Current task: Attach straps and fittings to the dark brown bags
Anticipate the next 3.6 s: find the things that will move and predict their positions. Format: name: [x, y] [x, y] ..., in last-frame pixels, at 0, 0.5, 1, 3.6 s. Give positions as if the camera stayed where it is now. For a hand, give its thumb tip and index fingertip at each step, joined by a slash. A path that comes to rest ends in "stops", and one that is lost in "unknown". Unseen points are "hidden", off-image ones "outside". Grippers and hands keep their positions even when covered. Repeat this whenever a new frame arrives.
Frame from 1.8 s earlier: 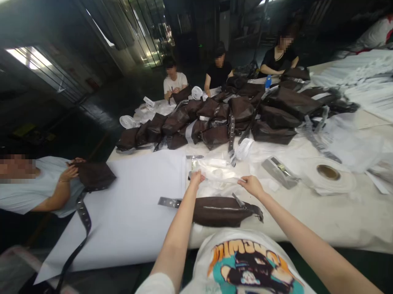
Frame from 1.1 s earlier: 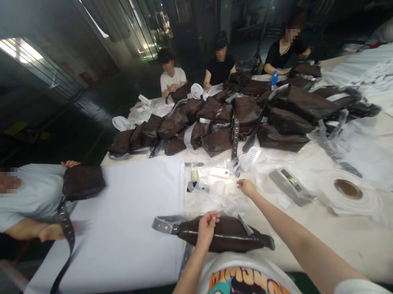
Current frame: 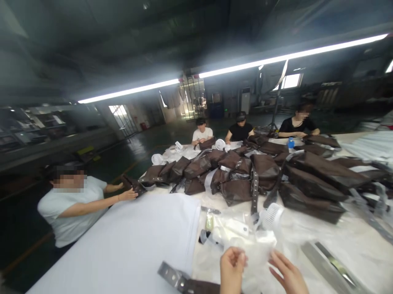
dark brown bag with studded strap: [206, 288] [206, 288] [206, 288] outside
clear plastic sleeve: [257, 257] [260, 276] outside outside
left hand: [246, 253]/[244, 256] outside [251, 277]/[264, 288] [254, 277]/[253, 277]

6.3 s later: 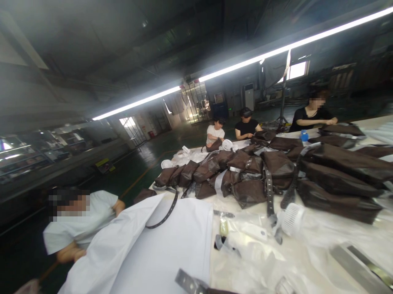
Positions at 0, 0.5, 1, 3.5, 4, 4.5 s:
dark brown bag with studded strap: hidden hidden outside [325, 151] stops
dark brown bag with studded strap: [207, 169] [207, 169] [207, 169] [207, 169] [206, 170] [219, 195]
clear plastic sleeve: hidden hidden outside [311, 170] stops

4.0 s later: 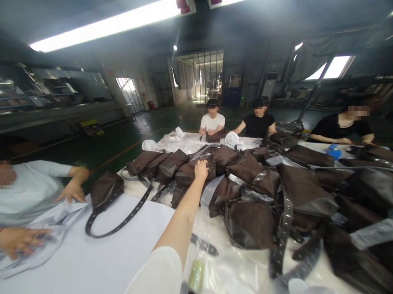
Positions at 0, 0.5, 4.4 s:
dark brown bag with studded strap: [193, 172] [199, 237] hidden
left hand: [208, 168]/[208, 163] [205, 266]/[211, 276] unknown

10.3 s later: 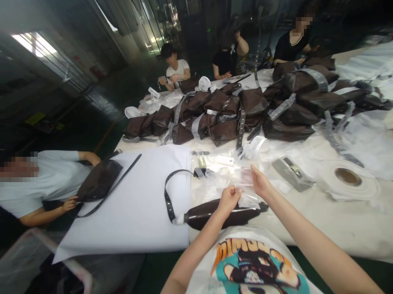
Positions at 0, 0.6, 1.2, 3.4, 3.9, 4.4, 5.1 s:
dark brown bag with studded strap: [220, 214] [220, 214] [237, 201] hidden hidden [218, 216] [225, 212]
clear plastic sleeve: [241, 177] [235, 177] hidden [229, 199] [230, 199] [232, 201] [227, 180]
left hand: [242, 188]/[242, 193] [237, 177]/[237, 181] unknown
right hand: [249, 164]/[241, 170] [279, 191]/[273, 196] [252, 193]/[251, 196] unknown

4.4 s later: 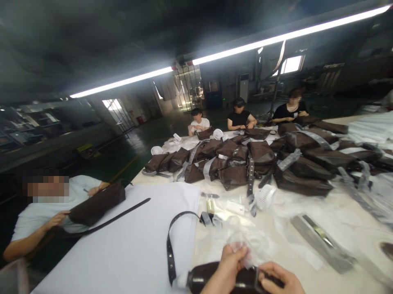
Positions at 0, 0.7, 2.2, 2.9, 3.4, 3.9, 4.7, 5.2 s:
dark brown bag with studded strap: [227, 279] [239, 270] [238, 269] [235, 268] [232, 266] [235, 262] [238, 261] [238, 261]
clear plastic sleeve: [243, 255] [236, 227] [252, 240] [265, 257] [271, 254] [297, 278] stops
left hand: [245, 243]/[242, 242] [243, 229]/[240, 229] [264, 244]/[258, 239] [289, 290]/[283, 274] [285, 270]/[285, 267] [310, 293]/[311, 282] [248, 250]/[250, 249] [248, 251]/[252, 251]
right hand: [259, 274]/[258, 271] [258, 241]/[261, 239] [264, 253]/[266, 244] [290, 268]/[285, 265] [285, 266]/[278, 267] outside [349, 258]/[346, 258] unknown

